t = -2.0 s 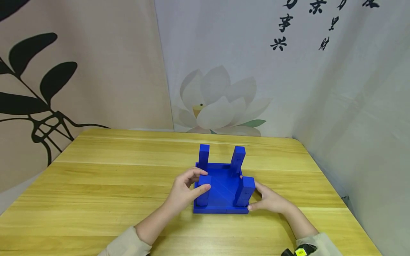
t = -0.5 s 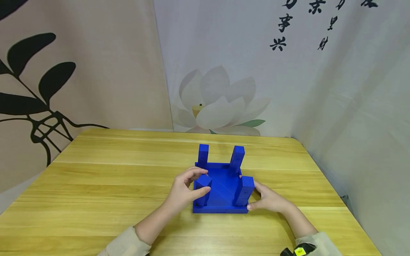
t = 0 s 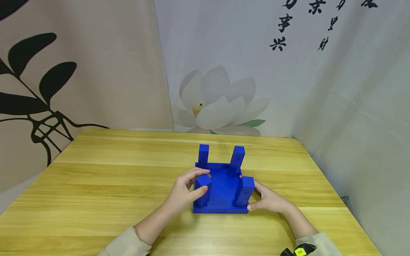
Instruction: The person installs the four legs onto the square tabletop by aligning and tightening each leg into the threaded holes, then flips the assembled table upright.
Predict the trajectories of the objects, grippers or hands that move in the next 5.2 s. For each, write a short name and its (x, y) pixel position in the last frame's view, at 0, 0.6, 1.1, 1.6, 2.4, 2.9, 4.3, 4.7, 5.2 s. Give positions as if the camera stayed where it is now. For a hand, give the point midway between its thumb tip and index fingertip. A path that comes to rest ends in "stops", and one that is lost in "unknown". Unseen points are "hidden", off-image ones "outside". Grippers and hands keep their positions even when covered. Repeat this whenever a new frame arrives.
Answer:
left hand: (206, 180) (206, 179) (205, 180) (206, 180) (205, 182) (206, 182) (203, 181) (196, 183) (192, 186)

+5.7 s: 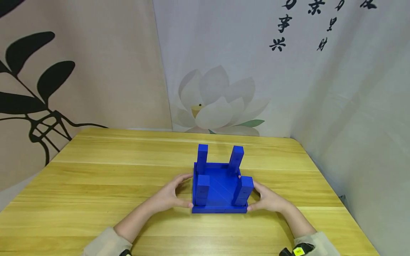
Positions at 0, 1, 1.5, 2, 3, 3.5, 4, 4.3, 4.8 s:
blue square tabletop with attached legs: (220, 188) (220, 188) (220, 188) (221, 188) (220, 184) (219, 180) (218, 180) stops
blue square table leg: (202, 191) (203, 190) (203, 190) (204, 189) (201, 169) (200, 159) (198, 156) (198, 154) (197, 151)
right hand: (238, 193) (239, 194) (239, 194) (240, 195) (241, 185) (242, 180) (241, 179) (240, 179) (236, 181)

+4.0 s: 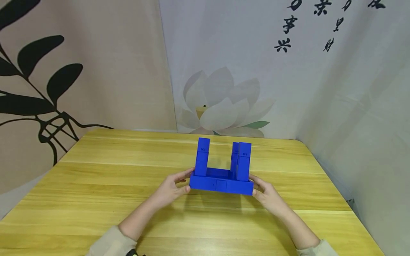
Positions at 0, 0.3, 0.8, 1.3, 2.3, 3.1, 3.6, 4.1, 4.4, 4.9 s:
blue square table leg: (202, 157) (202, 156) (201, 152) (203, 152) (203, 146) (204, 144) (204, 142) (204, 141) (204, 140) hidden
left hand: (191, 176) (191, 177) (190, 175) (193, 176) (195, 172) (196, 173) (194, 170) (193, 167) (193, 163) (193, 153)
right hand: (245, 181) (244, 181) (240, 183) (241, 181) (239, 178) (243, 177) (246, 175) (249, 173) (251, 169) (251, 159)

